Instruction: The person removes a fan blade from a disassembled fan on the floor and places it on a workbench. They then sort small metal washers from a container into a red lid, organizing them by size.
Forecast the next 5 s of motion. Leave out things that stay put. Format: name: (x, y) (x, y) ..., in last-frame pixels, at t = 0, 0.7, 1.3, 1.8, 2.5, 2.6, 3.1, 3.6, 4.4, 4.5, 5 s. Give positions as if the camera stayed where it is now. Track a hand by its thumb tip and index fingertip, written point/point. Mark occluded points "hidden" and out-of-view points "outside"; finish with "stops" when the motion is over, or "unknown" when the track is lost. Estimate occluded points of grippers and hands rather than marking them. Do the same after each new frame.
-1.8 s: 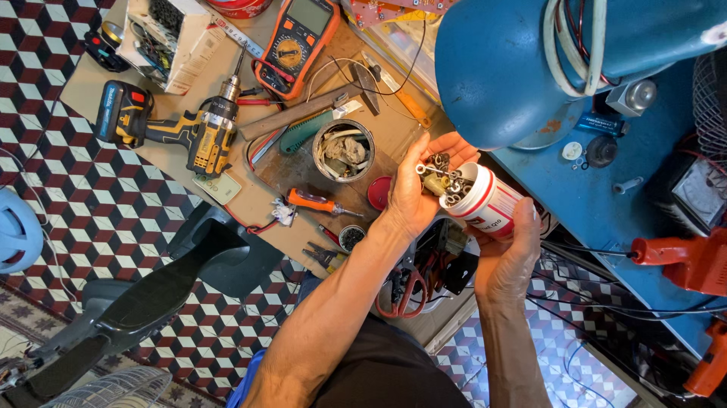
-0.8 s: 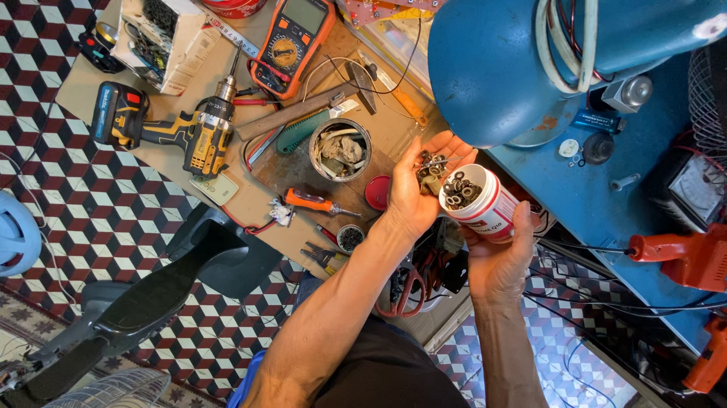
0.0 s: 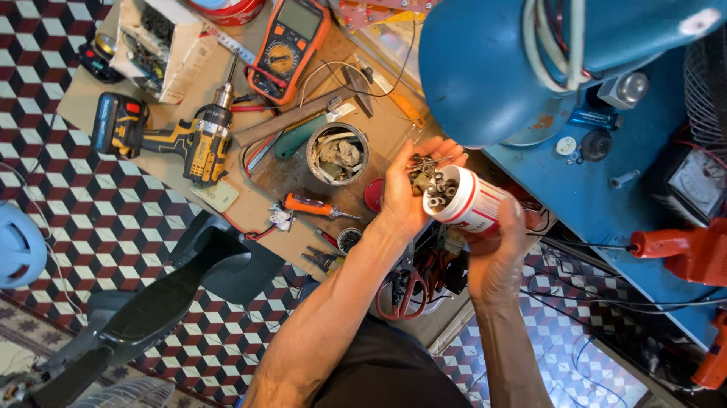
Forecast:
white plastic jar with red label: (468, 202) (402, 263) (435, 236) (456, 216) (462, 226) (461, 226) (458, 226) (460, 225) (465, 247) (470, 249) (522, 250)
handful of metal bushings and washers: (421, 173) (355, 208) (323, 212) (372, 187) (364, 179) (366, 178) (378, 177) stops
left hand: (405, 137)/(437, 140) (353, 181)/(364, 192) (311, 190)/(323, 194) (359, 162)/(378, 167) (354, 156)/(374, 161) (353, 156)/(373, 161) (353, 160)/(375, 156) (364, 168)/(360, 140) (414, 174)/(421, 153) (429, 180)/(436, 169) (464, 177)/(468, 166)
right hand: (512, 204)/(492, 187) (401, 298)/(412, 239) (410, 253)/(442, 216) (431, 229)/(460, 205) (438, 240)/(462, 214) (438, 240)/(460, 215) (434, 241)/(451, 217) (436, 241)/(460, 215) (441, 258)/(478, 224) (447, 259)/(483, 228) (495, 254)/(540, 238)

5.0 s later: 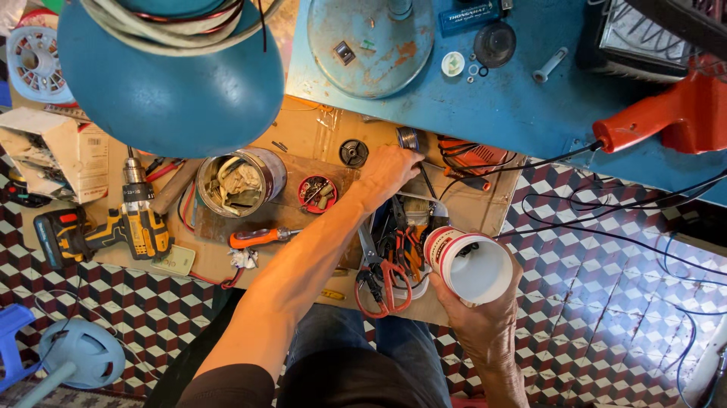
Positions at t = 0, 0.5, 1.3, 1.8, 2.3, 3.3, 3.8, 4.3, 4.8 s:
white plastic jar with red label: (468, 265) (481, 255) (464, 264) (381, 267) (378, 267) (355, 256) (321, 253) (328, 251) (328, 250)
handful of dark metal washers: hidden hidden hidden hidden hidden hidden hidden (323, 216) (292, 213)
left hand: (418, 171)/(419, 157) (418, 170)/(415, 158) (394, 186)/(385, 182) (299, 215)/(308, 207) (289, 212)/(306, 201) (276, 206)/(311, 194) (310, 184)/(351, 190) (300, 180)/(326, 169) (275, 193)/(292, 154)
right hand: (432, 277)/(489, 243) (444, 270)/(502, 236) (426, 283)/(480, 245) (356, 293)/(391, 240) (352, 293)/(386, 238) (336, 283)/(359, 229) (317, 290)/(332, 229) (319, 283)/(337, 214) (325, 287)/(333, 214)

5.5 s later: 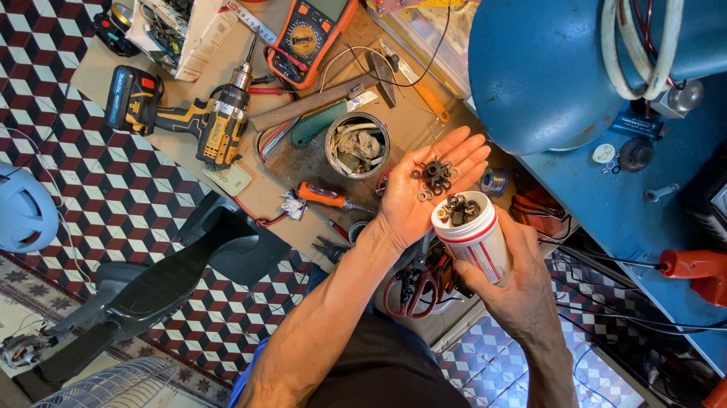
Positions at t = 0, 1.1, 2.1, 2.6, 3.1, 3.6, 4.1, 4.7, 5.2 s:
white plastic jar with red label: (473, 236) (471, 234) (470, 241) (469, 243) (467, 242) (470, 244) (468, 246) (476, 249) (479, 256)
handful of dark metal washers: (435, 178) (439, 181) (443, 190) (442, 192) (443, 192) (442, 190) stops
left hand: (428, 145)/(466, 128) (432, 146)/(471, 138) (437, 150)/(468, 160) (438, 153)/(467, 163) (438, 151)/(467, 161) (436, 153)/(463, 159) stops
right hand: (458, 269)/(490, 210) (457, 267)/(488, 210) (454, 272)/(491, 213) (451, 274)/(489, 216) (452, 273)/(490, 216) (454, 275)/(492, 221) (455, 278)/(489, 224) (452, 279)/(499, 231) (456, 279)/(497, 230)

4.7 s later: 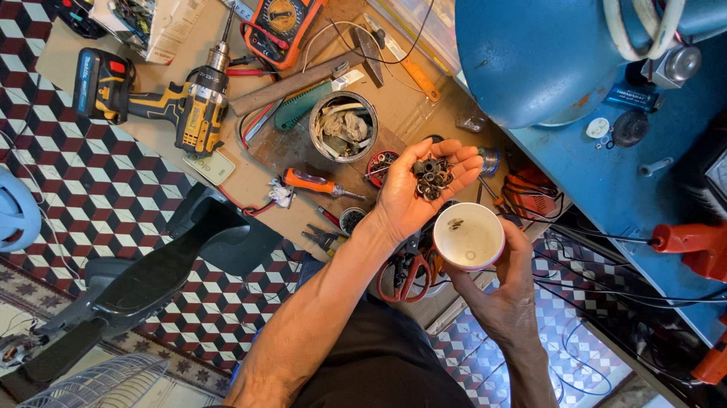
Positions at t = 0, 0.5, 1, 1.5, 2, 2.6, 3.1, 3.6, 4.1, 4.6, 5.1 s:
white plastic jar with red label: (469, 237) (472, 244) (462, 224) (444, 216) (444, 211) stops
handful of dark metal washers: (432, 177) (428, 178) (409, 189) (412, 196) (407, 201) (410, 201) (413, 200) (418, 202) (420, 204) (420, 209) (423, 212)
left hand: (425, 140)/(455, 144) (423, 140)/(450, 145) (391, 149)/(423, 154) (381, 155)/(422, 159) (382, 162)/(419, 154) (380, 159)/(417, 157) (382, 158)/(424, 160) (386, 159)/(427, 157) (383, 156)/(428, 151) (376, 159)/(420, 146) (369, 161)/(437, 148)
right hand: (447, 269)/(492, 217) (451, 269)/(488, 216) (447, 243)/(481, 202) (428, 241)/(454, 189) (429, 239)/(453, 187) (432, 235)/(456, 183) stops

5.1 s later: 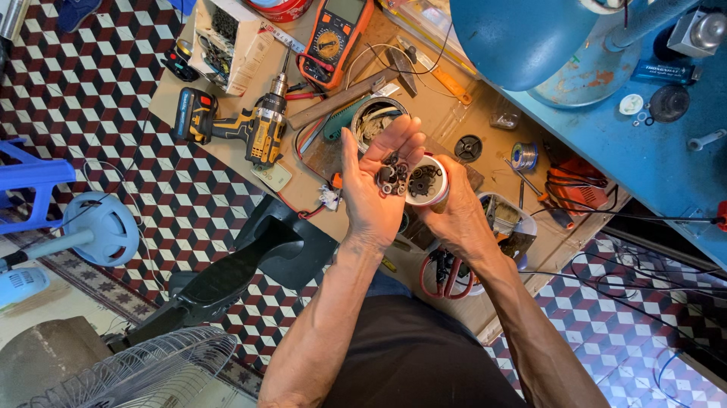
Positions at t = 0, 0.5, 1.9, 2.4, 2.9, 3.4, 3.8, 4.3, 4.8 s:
handful of dark metal washers: (393, 178) (392, 177) (391, 181) (392, 182) (391, 179) (390, 183) (413, 182) stops
left hand: (342, 133)/(402, 121) (349, 131)/(406, 125) (331, 134)/(400, 108) (331, 133)/(401, 108) (330, 133)/(398, 108) (337, 135)/(407, 112) (351, 146)/(423, 126) (344, 150)/(393, 106) (355, 158)/(407, 114)

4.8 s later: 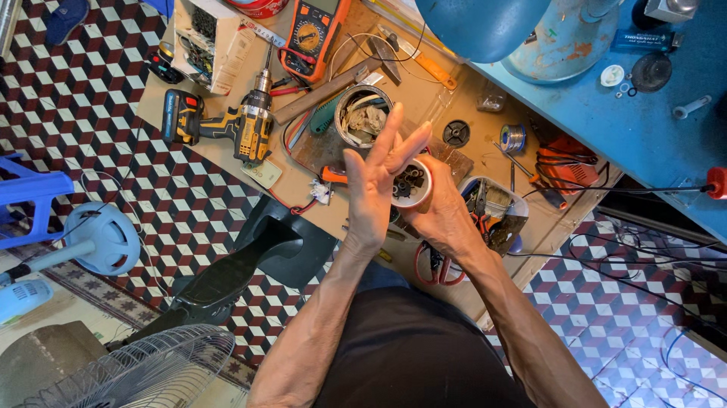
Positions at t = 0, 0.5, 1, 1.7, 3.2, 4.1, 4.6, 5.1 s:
white plastic jar with red label: (411, 184) (505, 168) (486, 160) (419, 166) (409, 189) stops
red round plastic lid: (418, 155) (416, 159) (414, 162) (385, 188) (427, 231) (450, 231) (463, 236) (466, 237)
handful of metal bushings and washers: hidden (418, 160) (416, 163) (387, 186) (430, 222) (451, 222) (464, 228) (466, 230)
handful of dark metal washers: (408, 181) (496, 163) (478, 155) (414, 159) (409, 182) stops
thin metal pin: hidden (415, 158) (404, 168) (384, 187) (417, 226) (395, 228) (392, 202) hidden
left hand: (344, 155)/(397, 108) (418, 187)/(404, 150) (416, 183)/(406, 141) (400, 210)/(368, 161) (396, 235)/(395, 225) (371, 230)/(372, 221) (372, 200)/(372, 193) (407, 195)/(402, 190)
right hand: (398, 204)/(417, 158) (472, 188)/(516, 149) (454, 178)/(513, 131) (422, 193)/(428, 145) (443, 243)/(432, 217) (460, 246)/(455, 217) (472, 252)/(468, 224) (475, 255)/(472, 227)

